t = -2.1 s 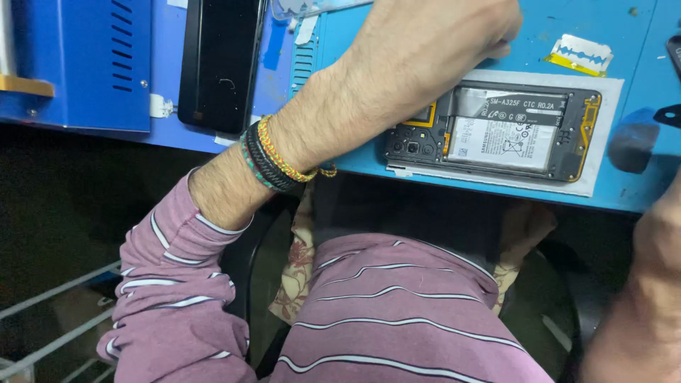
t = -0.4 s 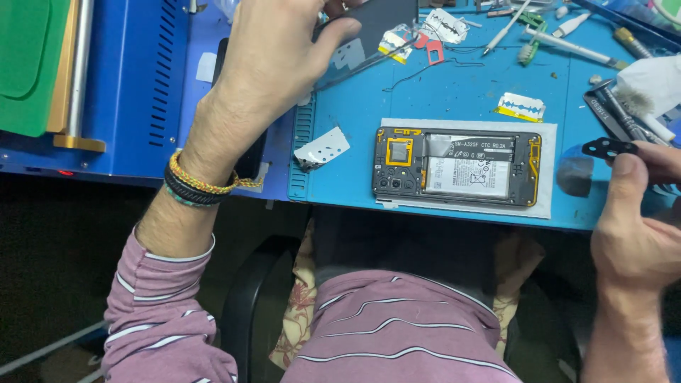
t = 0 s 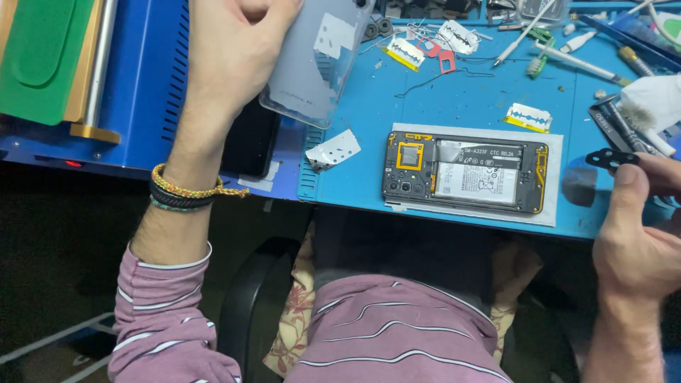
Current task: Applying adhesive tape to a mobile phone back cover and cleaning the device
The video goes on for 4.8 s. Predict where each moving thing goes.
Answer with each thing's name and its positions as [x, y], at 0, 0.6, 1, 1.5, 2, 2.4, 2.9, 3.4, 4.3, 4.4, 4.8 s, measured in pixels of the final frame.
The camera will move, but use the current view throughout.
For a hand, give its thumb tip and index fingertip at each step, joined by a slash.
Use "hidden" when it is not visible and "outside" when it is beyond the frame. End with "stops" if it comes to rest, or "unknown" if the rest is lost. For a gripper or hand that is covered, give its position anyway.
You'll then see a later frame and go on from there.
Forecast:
white phone back cover: [317, 55] [359, 196] [355, 198] [362, 207] [362, 218] [365, 219] [371, 211] [385, 207] [404, 243] [417, 278] [463, 156]
black camera lens bracket: [612, 160] [533, 146] [389, 141] [374, 158] [383, 171] [375, 172] [387, 170] [397, 161] [419, 253] [436, 287] [418, 230]
left hand: outside/[275, 36] [342, 174]/[341, 117] [354, 175]/[340, 134] [361, 180]/[353, 133] [359, 171]/[361, 149] [359, 176]/[353, 148] [364, 168]/[370, 158] [383, 169]/[369, 174] [370, 240]/[378, 230] [339, 275]/[380, 255] [336, 210]/[369, 210]
right hand: [638, 167]/[639, 159] [558, 145]/[570, 119] [402, 129]/[410, 117] [381, 141]/[373, 134] [396, 151]/[375, 152] [383, 160]/[376, 113] [398, 155]/[397, 136] [407, 164]/[406, 133] [457, 265]/[450, 235] [492, 311]/[488, 265] [475, 227]/[462, 245]

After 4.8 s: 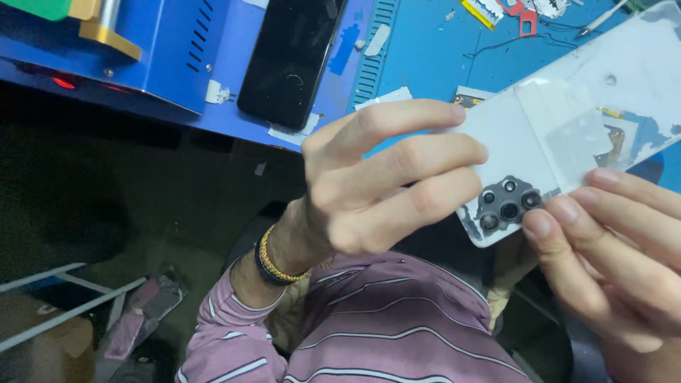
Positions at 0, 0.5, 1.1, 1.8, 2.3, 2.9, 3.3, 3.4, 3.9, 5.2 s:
white phone back cover: [569, 126] [563, 136] [568, 139] [568, 232] [515, 284] [500, 279] [611, 155] [611, 147] [610, 134] [616, 211]
black camera lens bracket: [508, 204] [515, 206] [514, 203] [495, 277] [480, 314] [513, 234] [677, 93] [678, 82] outside outside
small spotted white film piece: [385, 99] [385, 99] [385, 99] [385, 99] [385, 99] [385, 99] [385, 99] [385, 99] [431, 109] [573, 229]
left hand: [458, 167]/[475, 173] [469, 175]/[482, 185] [474, 185]/[489, 186] [473, 263]/[475, 262] [463, 309]/[459, 310] [496, 244]/[502, 215] [381, 113]/[364, 73] [381, 120]/[362, 82] [412, 110]/[420, 105] [541, 279]/[561, 260]
right hand: [546, 209]/[534, 226] [549, 217]/[541, 223] [554, 214]/[550, 221] [556, 296]/[540, 289] [502, 338]/[505, 320] [569, 264]/[467, 276] outside/[580, 106] outside/[584, 91] outside/[570, 84] [624, 266]/[571, 162]

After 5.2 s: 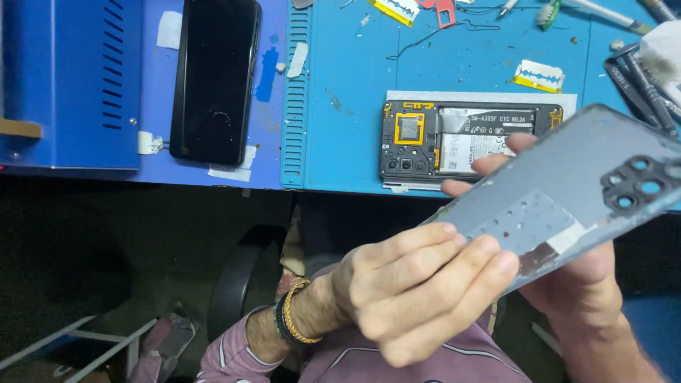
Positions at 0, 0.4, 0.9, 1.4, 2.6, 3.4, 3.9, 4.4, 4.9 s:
white phone back cover: [559, 200] [545, 264] [388, 244] [382, 251] [373, 249] [387, 248] [471, 228] [473, 136] [470, 139]
black camera lens bracket: [638, 185] [526, 287] [341, 255] [332, 258] [321, 257] [330, 251] [398, 233] [403, 160] [405, 163]
thin black adhesive string: [438, 30] [438, 30] [438, 30] hidden hidden [474, 147] [468, 149] hidden hidden
left hand: [486, 290]/[507, 263] [438, 279]/[433, 263] [395, 261]/[379, 258] [385, 271]/[386, 258] [377, 269]/[376, 264] [390, 267]/[388, 261] [476, 254]/[468, 232] [413, 264]/[414, 257] [434, 200]/[405, 101]
right hand: [573, 260]/[520, 145] [519, 295]/[484, 255] [440, 92]/[426, 70] [408, 48]/[409, 58] unknown

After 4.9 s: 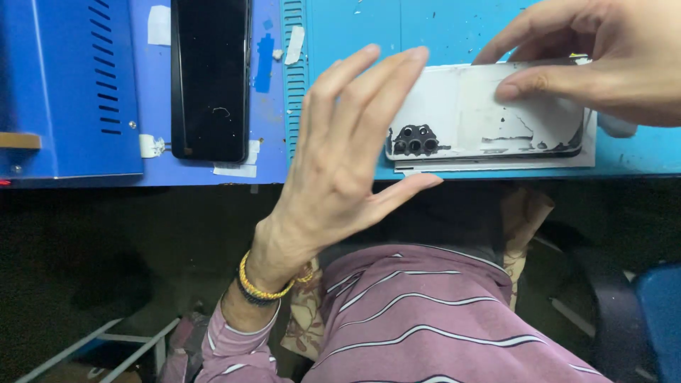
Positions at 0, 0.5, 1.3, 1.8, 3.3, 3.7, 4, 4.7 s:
left hand: [451, 175]/[413, 69] [469, 169]/[480, 56] [476, 159]/[474, 65] [475, 157]/[475, 62] [434, 159]/[427, 66] [427, 155]/[427, 68] [397, 153]/[399, 75] [398, 165]/[394, 73]
right hand: [496, 96]/[483, 68] [505, 92]/[483, 67] [510, 102]/[494, 62] [515, 101]/[497, 61] [547, 163]/[521, 109] [544, 158]/[524, 112] [543, 159]/[522, 113] [522, 165]/[511, 117]

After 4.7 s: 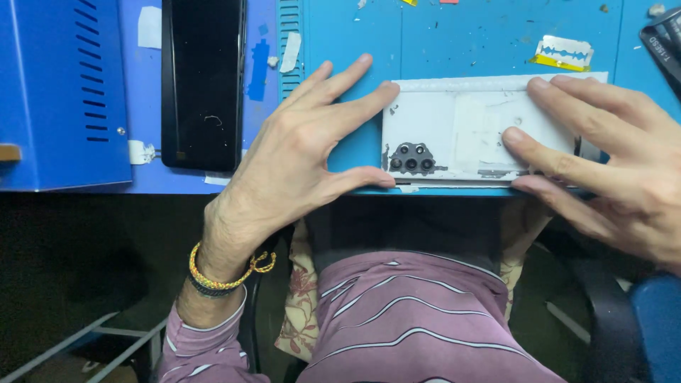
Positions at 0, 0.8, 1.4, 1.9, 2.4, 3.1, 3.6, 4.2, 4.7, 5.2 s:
white phone back cover: [481, 133] [486, 141] [507, 146] [475, 136] [487, 134] stops
black camera lens bracket: [412, 159] [416, 161] [428, 169] [398, 159] [417, 156] stops
roll of masking tape: hidden hidden hidden hidden hidden [595, 293] [574, 293] [540, 270] [504, 269] [521, 296]
left hand: [394, 183]/[392, 90] [455, 218]/[443, 79] [464, 193]/[481, 99] [450, 178]/[471, 83] [461, 200]/[487, 59] [590, 325]/[601, 260] [517, 314]/[540, 290] [473, 308]/[495, 269] [462, 270]/[480, 245] [473, 310]/[479, 308]
right hand: [521, 186]/[511, 137] [522, 191]/[533, 145] [547, 216]/[556, 159] unknown

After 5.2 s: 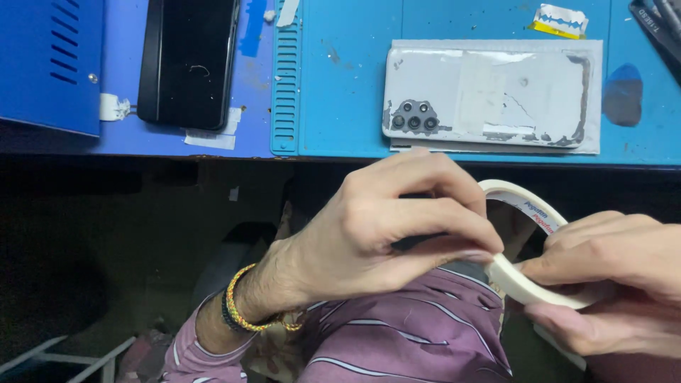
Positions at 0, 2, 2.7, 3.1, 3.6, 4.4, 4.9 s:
white phone back cover: [485, 98] [477, 115] [499, 133] [532, 187] [527, 61] [462, 63] [441, 54]
black camera lens bracket: [414, 117] [404, 148] [429, 165] [419, 215] [406, 23] outside outside
opened phone body with battery: hidden [475, 122] [500, 133] [531, 187] [520, 77] [461, 63] [438, 57]
roll of masking tape: [537, 245] outside outside [637, 90] outside [589, 98] [595, 111]
short strip of masking tape: hidden outside [593, 7] [615, 25] outside [637, 25] [609, 94]
left hand: [490, 253]/[497, 248] [477, 145]/[448, 73] [507, 173]/[499, 72] [534, 243]/[548, 99] unknown
right hand: [524, 309]/[504, 269] outside [540, 116]/[589, 1] [582, 160]/[583, 52] [604, 56]/outside [512, 131]/[589, 41] [505, 123]/[585, 87]

